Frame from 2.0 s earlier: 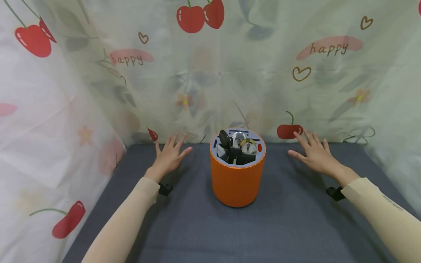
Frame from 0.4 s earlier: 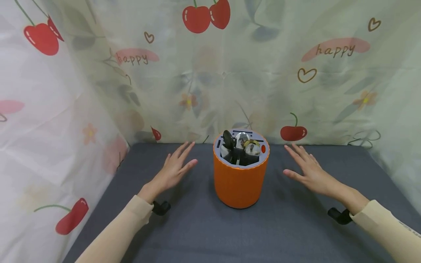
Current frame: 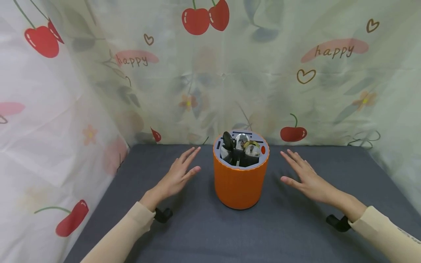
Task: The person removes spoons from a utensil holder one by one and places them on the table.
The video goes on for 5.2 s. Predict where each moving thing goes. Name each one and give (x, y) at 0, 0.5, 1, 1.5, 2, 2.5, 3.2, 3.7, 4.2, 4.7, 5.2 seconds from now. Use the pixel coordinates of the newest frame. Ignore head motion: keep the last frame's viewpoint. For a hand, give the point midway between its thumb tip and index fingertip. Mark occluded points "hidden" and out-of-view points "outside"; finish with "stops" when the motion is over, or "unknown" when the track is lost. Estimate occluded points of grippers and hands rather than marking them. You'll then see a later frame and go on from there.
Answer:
orange utensil holder: (240, 175) (240, 175) (240, 175) (240, 175) (240, 175) (240, 175) (240, 175) (239, 173) (222, 159) (206, 155) (205, 153)
long silver spoon: (253, 151) (253, 151) (253, 151) (253, 151) (253, 151) (253, 151) (252, 150) (251, 148) (231, 134) (213, 130) (213, 129)
left hand: (201, 157) (205, 163) (209, 166) (211, 167) (212, 167) (215, 168) (217, 169) (216, 167) (201, 155) (187, 151) (187, 149)
right hand: (279, 163) (274, 169) (267, 174) (264, 174) (261, 174) (259, 174) (260, 174) (259, 172) (242, 159) (226, 154) (224, 152)

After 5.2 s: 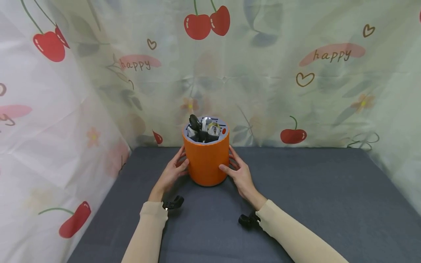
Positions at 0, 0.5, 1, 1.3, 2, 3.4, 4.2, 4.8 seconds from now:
left hand: (188, 150) (187, 152) (187, 151) (185, 149) (185, 143) (190, 141) stops
right hand: (225, 154) (224, 154) (224, 154) (225, 153) (230, 146) (220, 123) (209, 128) (210, 120)

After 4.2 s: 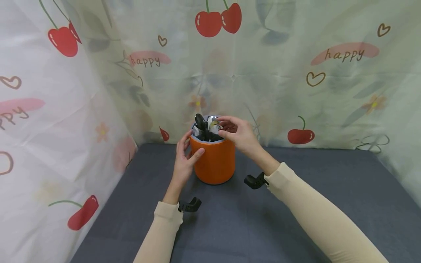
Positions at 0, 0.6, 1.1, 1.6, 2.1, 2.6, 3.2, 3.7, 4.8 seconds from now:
long silver spoon: (216, 129) (218, 123) (229, 114) (255, 110) (262, 136) (265, 164) (263, 186) (262, 196) (261, 202)
right hand: (217, 126) (219, 118) (234, 98) (261, 90) (263, 114) (262, 134) (260, 154) (259, 165) (258, 174)

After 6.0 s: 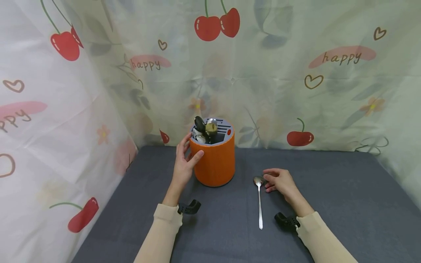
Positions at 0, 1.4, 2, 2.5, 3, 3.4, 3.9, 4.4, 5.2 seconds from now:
right hand: (262, 172) (260, 151) (252, 135) (247, 125) (241, 120) (234, 115) (227, 114) (216, 119) (211, 124)

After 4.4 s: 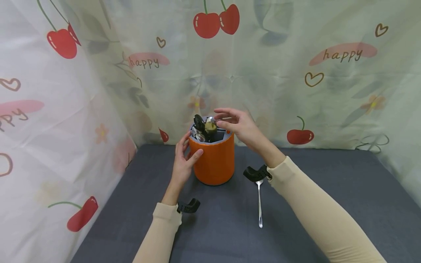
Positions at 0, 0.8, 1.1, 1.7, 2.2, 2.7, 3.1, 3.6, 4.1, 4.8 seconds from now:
gold spoon with dark green handle: (210, 129) (210, 129) (208, 129) (207, 132) (213, 124) (220, 120) (225, 113) (249, 100) (263, 110) (270, 132)
right hand: (215, 117) (210, 123) (207, 127) (206, 130) (213, 115) (221, 102) (231, 90) (257, 76) (268, 85) (270, 108)

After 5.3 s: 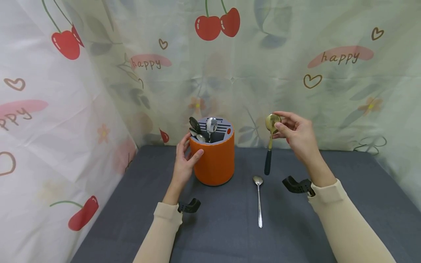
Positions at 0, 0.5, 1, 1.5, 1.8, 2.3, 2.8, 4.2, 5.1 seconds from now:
gold spoon with dark green handle: (270, 144) (276, 163) (277, 182) (276, 194) (276, 199) stops
right hand: (270, 119) (275, 136) (273, 153) (272, 164) (272, 169) (272, 174) (271, 175) (272, 167) (268, 154)

